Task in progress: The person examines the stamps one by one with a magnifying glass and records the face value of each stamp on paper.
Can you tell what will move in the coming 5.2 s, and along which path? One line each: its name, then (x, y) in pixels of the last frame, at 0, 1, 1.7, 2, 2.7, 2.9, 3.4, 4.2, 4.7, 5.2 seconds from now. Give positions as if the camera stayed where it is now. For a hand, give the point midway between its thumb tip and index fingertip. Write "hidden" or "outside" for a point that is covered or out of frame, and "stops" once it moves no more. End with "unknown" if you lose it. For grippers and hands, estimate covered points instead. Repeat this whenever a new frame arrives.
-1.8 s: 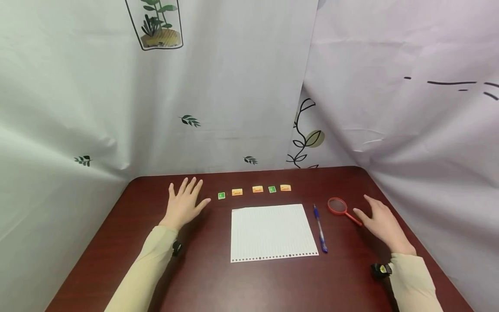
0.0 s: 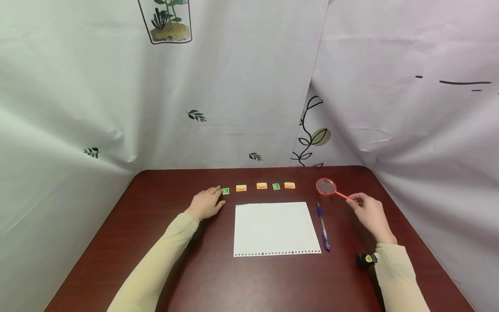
red magnifying glass: (331, 189) (262, 171) (240, 185) (236, 190) (235, 196) (235, 196) (235, 197) (246, 188) (274, 181) (310, 182)
right hand: (348, 202) (276, 181) (252, 193) (249, 197) (248, 200) (247, 201) (247, 201) (259, 193) (288, 188) (327, 190)

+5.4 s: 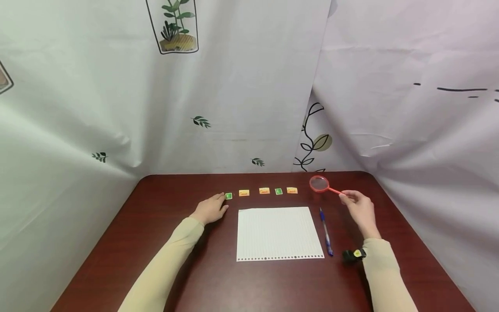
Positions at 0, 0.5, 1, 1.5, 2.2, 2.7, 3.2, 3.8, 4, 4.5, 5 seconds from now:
red magnifying glass: (324, 185) (340, 196) (340, 201) stops
blue ballpoint pen: (326, 232) (326, 232) (326, 232) (326, 232) (326, 232) (326, 232) (326, 232) (326, 232) (325, 232) (324, 234) (302, 216)
left hand: (222, 203) (222, 203) (222, 203) (222, 203) (223, 203) (222, 202) (226, 211) (240, 230) stops
right hand: (341, 195) (356, 205) (357, 211) (354, 216) (353, 218) (353, 214) (341, 209) (327, 218) (326, 219) (319, 222) (316, 222)

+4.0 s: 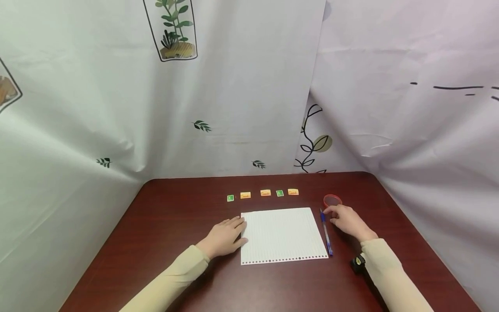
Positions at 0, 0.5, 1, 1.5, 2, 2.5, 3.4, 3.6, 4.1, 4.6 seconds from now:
blue ballpoint pen: (326, 232) (324, 234) (303, 217) (302, 204) (303, 187) (308, 185) (280, 203) (276, 205) (269, 211) (267, 213)
right hand: (327, 219) (320, 222) (317, 223) (313, 215) (303, 202) (296, 198) (262, 210) (259, 215) (253, 221) (252, 224)

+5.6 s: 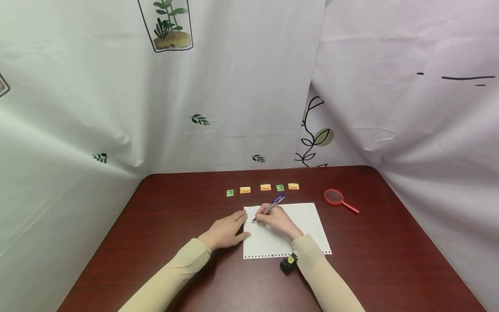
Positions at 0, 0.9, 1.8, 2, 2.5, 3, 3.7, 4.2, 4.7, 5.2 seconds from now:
blue ballpoint pen: (269, 208) (272, 206) (271, 209) (272, 208) (273, 207) (274, 205) (273, 204) (273, 203) (288, 205) (304, 208)
right hand: (253, 220) (257, 217) (256, 219) (258, 218) (259, 219) (259, 215) (258, 214) (255, 210) (270, 203) (289, 203)

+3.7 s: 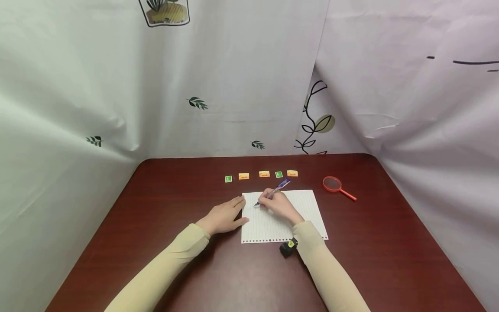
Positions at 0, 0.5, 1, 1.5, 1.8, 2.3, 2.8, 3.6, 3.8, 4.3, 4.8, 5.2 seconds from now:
blue ballpoint pen: (272, 192) (272, 192) (287, 194) (304, 197) (317, 198) (327, 204) (328, 208) (329, 212) (328, 213) (327, 217) stops
right hand: (256, 202) (254, 198) (269, 191) (289, 191) (304, 192) (315, 199) (317, 204) (318, 205) (320, 204) stops

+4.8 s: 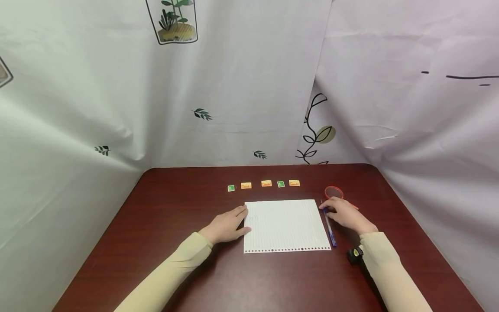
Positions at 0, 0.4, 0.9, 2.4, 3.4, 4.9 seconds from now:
red magnifying glass: (338, 194) (338, 194) (338, 194) (338, 198) (296, 171) (253, 189)
left hand: (245, 222) (245, 220) (238, 207) (239, 197) stops
right hand: (322, 214) (323, 211) (337, 203) (347, 207) (303, 182) (260, 198)

